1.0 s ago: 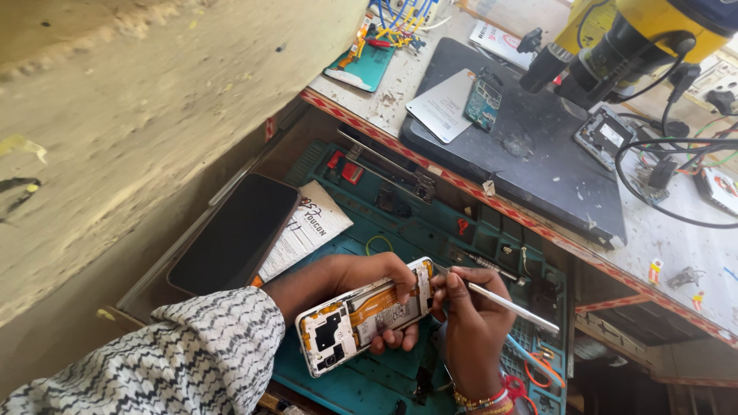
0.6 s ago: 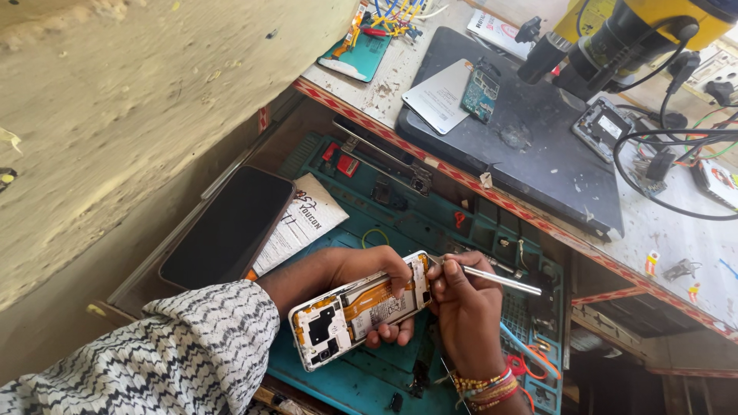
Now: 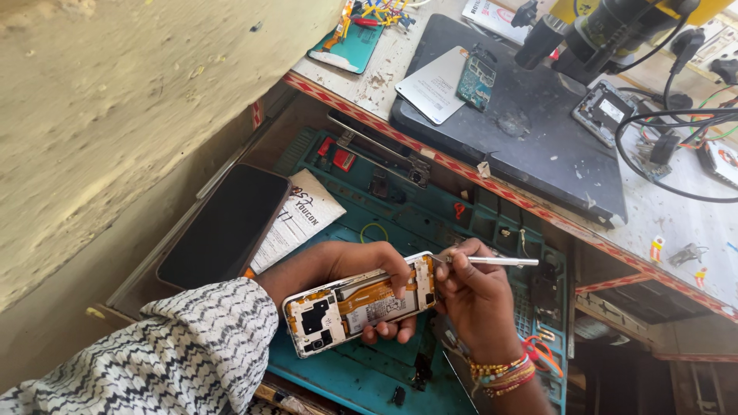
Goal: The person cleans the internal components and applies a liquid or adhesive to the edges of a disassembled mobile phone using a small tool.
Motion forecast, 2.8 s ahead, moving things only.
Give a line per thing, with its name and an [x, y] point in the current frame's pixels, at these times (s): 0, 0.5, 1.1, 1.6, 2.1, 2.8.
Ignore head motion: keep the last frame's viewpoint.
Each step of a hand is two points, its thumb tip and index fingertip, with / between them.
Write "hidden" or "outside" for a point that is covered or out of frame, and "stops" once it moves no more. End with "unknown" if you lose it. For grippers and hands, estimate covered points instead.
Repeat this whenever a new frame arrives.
thin silver metal tool: [489, 261] [529, 249] [412, 298] [435, 294] [410, 293] [442, 294]
left hand: [403, 289]/[432, 320] [402, 290]/[444, 322] [406, 290]/[414, 326] [403, 291]/[424, 319] [415, 295]/[407, 332] [412, 292]/[423, 318]
right hand: [462, 253]/[458, 258] [497, 249]/[475, 260] [425, 268]/[429, 254] [434, 269]/[436, 253] [432, 269]/[435, 257] [439, 269]/[443, 258]

